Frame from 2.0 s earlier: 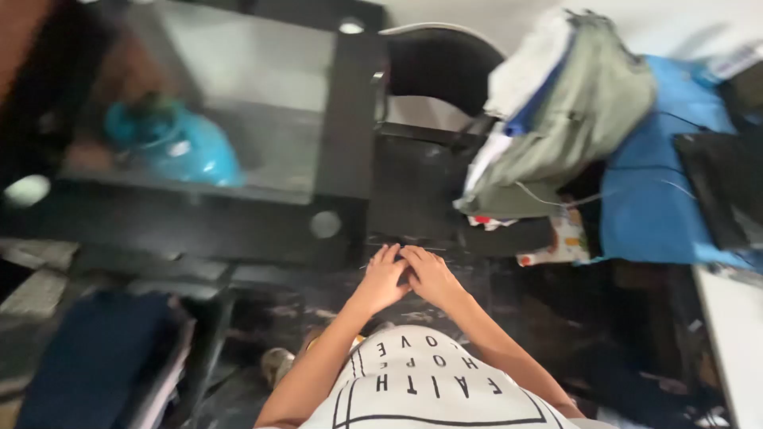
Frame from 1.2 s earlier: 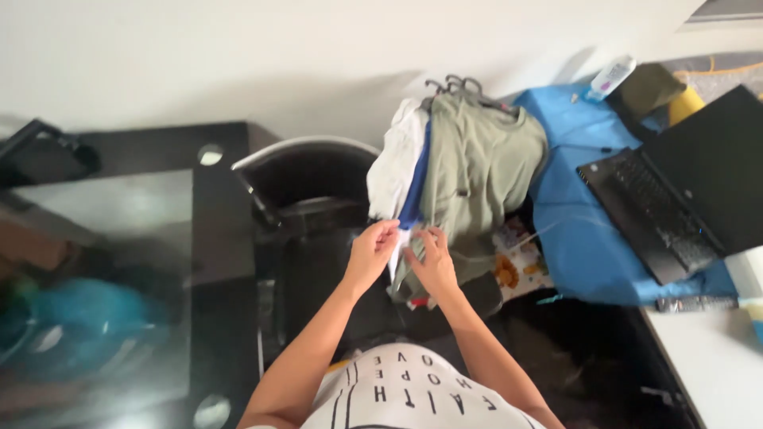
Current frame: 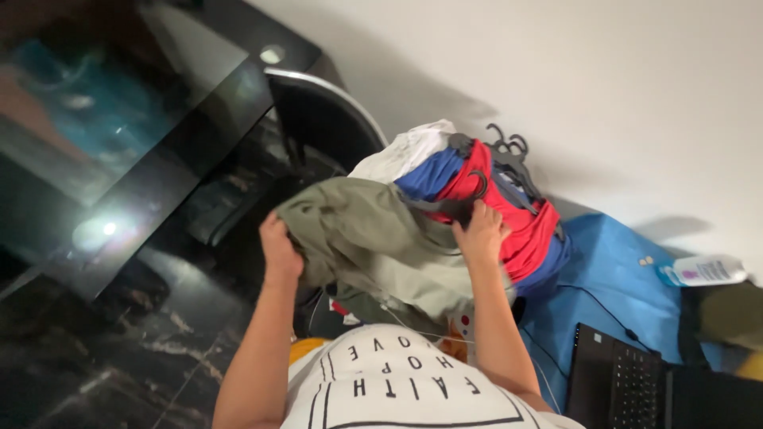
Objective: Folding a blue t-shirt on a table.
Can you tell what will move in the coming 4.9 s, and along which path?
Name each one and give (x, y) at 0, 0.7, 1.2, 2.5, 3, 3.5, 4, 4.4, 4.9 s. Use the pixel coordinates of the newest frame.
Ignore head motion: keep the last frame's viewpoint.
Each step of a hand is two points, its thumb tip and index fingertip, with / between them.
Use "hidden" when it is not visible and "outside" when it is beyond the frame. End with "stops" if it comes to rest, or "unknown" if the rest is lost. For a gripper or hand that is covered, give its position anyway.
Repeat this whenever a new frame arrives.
olive green shirt on a hanger: (376, 241) (241, 273) (259, 235) (275, 247) stops
red garment on a hanger: (522, 232) (522, 232) (522, 232) (444, 275) (454, 296) (427, 292) (354, 280) (287, 261) (284, 235)
blue t-shirt: (432, 175) (432, 175) (432, 175) (431, 203) (415, 248) (369, 238) (225, 249) (139, 224) (185, 166)
bundle of mostly white clothes on hangers: (411, 153) (411, 153) (411, 153) (406, 191) (382, 230) (352, 221) (210, 219) (141, 198) (179, 149)
left hand: (290, 219)/(296, 201) (159, 248)/(159, 239) (251, 237)/(239, 221) (404, 227)/(393, 191) (365, 295)/(363, 269) (337, 282)/(338, 249) (218, 291)/(219, 259) (185, 241)/(185, 198) (214, 177)/(191, 140)
right hand: (458, 222)/(478, 204) (310, 243)/(319, 231) (297, 203)/(305, 191) (475, 243)/(521, 200) (470, 265)/(491, 195) (457, 258)/(470, 190) (365, 256)/(384, 192) (322, 240)/(347, 198) (330, 220)/(348, 210)

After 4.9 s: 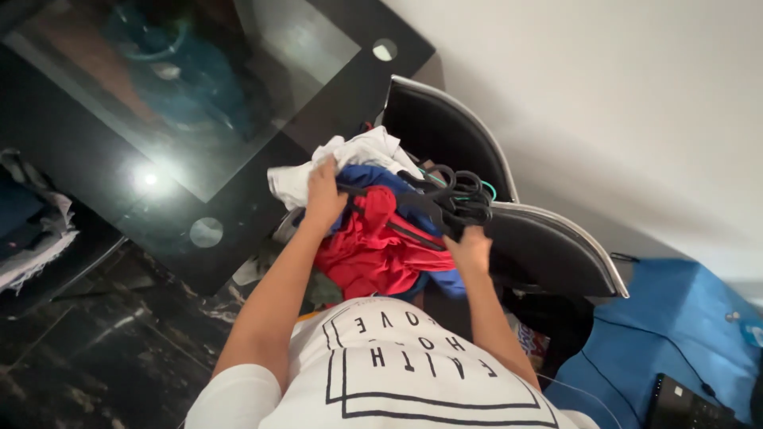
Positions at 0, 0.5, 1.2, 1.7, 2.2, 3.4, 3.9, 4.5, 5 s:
red garment on a hanger: (376, 248) (377, 244) (371, 237) (376, 225) (383, 223) (413, 282) (432, 299) stops
blue t-shirt: (376, 182) (364, 193) (327, 207) (327, 207) (327, 207) (317, 219) (340, 244) (369, 241) (386, 210)
bundle of mostly white clothes on hangers: (352, 164) (363, 177) (354, 178) (385, 355) stops
black plastic hanger: hidden hidden hidden hidden hidden (363, 215) (388, 224) (431, 247) (506, 231)
left hand: (344, 190)/(329, 152) (349, 201)/(343, 195) (338, 212)/(339, 180) (350, 221)/(311, 174) (360, 238)/(358, 218) (393, 251)/(391, 233) (331, 245)/(326, 217) (335, 232)/(294, 190) (332, 209)/(316, 182)
right hand: (445, 236)/(464, 226) (447, 238)/(468, 228) (430, 234)/(443, 211) (444, 209)/(458, 198) (471, 193)/(487, 191) (438, 300)/(442, 285) (390, 253)/(401, 232) (428, 250)/(431, 246) (484, 219)/(501, 219)

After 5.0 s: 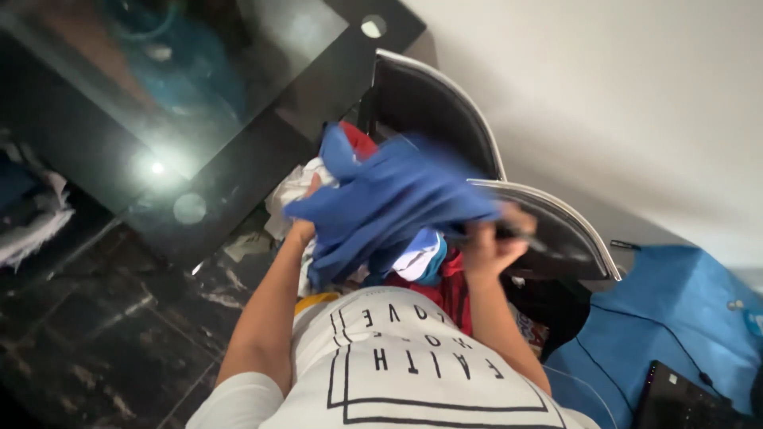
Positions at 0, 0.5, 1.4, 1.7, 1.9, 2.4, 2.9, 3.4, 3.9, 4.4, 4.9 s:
blue t-shirt: (381, 203) (303, 255) outside outside outside outside outside outside outside outside outside
black plastic hanger: (507, 229) (411, 225) outside outside outside outside outside outside outside outside outside
left hand: (331, 200)/(315, 171) (240, 223)/(264, 202) outside outside outside outside outside outside outside outside outside
right hand: (484, 215)/(502, 216) (401, 247)/(400, 235) outside outside outside outside outside outside outside outside outside

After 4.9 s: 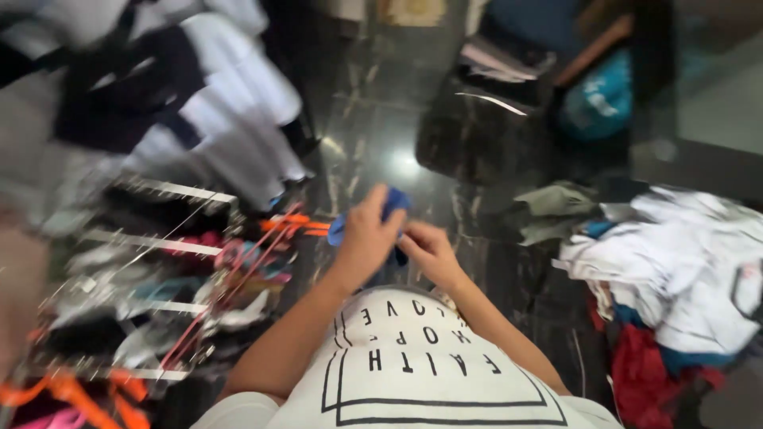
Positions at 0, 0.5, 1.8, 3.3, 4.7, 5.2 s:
blue t-shirt: (384, 220) (501, 245) (531, 228) (519, 212) (547, 175) (521, 197)
black plastic hanger: (315, 243) (325, 257) hidden hidden hidden hidden
left hand: (401, 209)/(397, 206) (546, 298)/(549, 303) (493, 143)/(494, 148) (516, 150)/(520, 155) (557, 203)/(568, 180) (519, 144)/(526, 154)
right hand: (403, 246)/(398, 240) (473, 238)/(462, 223) (604, 302)/(609, 303) (556, 228)/(547, 225) (517, 198)/(510, 198) (537, 182)/(529, 182)

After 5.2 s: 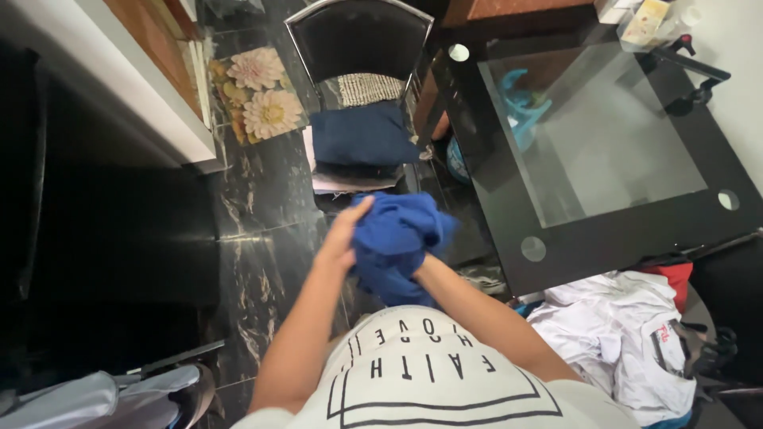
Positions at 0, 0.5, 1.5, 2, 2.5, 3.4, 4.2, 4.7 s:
blue t-shirt: (397, 242) (391, 233) (368, 234) (372, 248) (380, 238) (357, 216) (318, 252) (356, 222)
left hand: (371, 198)/(385, 202) (336, 222)/(324, 214) (384, 212)/(376, 189) (390, 227)/(375, 202) (396, 229)/(382, 210) (287, 208)/(292, 199) (199, 221)/(195, 226) (227, 225)/(229, 212)
right hand: (407, 221)/(401, 223) (456, 189)/(454, 175) (416, 204)/(394, 173) (387, 198)/(386, 183) (407, 203)/(390, 186) (418, 186)/(426, 165) (451, 249)/(441, 239) (480, 194)/(465, 182)

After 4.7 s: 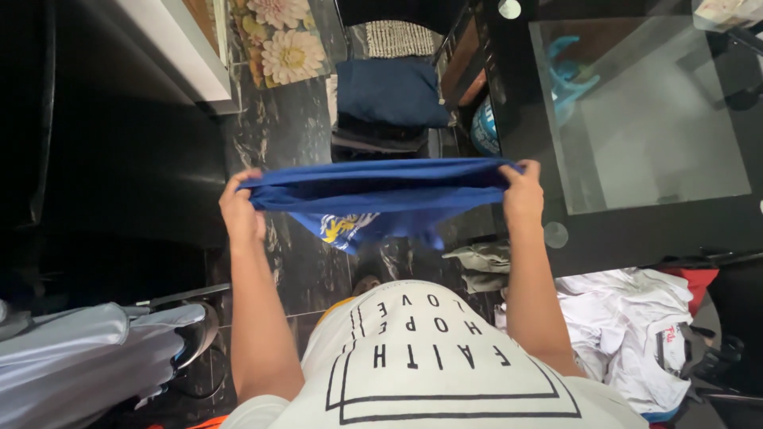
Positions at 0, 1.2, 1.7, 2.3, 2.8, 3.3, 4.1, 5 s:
blue t-shirt: (379, 200) (363, 205) (372, 208) (374, 204) (345, 223) (420, 246) (520, 263) outside
left hand: (250, 188)/(253, 176) (223, 184)/(224, 174) (249, 190)/(240, 199) (238, 192)/(233, 183) (376, 206)/(380, 201) (385, 250)/(392, 229) (417, 183)/(431, 170) outside
right hand: (515, 184)/(501, 170) (509, 188)/(501, 176) (507, 190)/(500, 171) (528, 193)/(521, 184) (408, 238)/(410, 182) (457, 242)/(448, 236) (667, 368)/(706, 337) outside

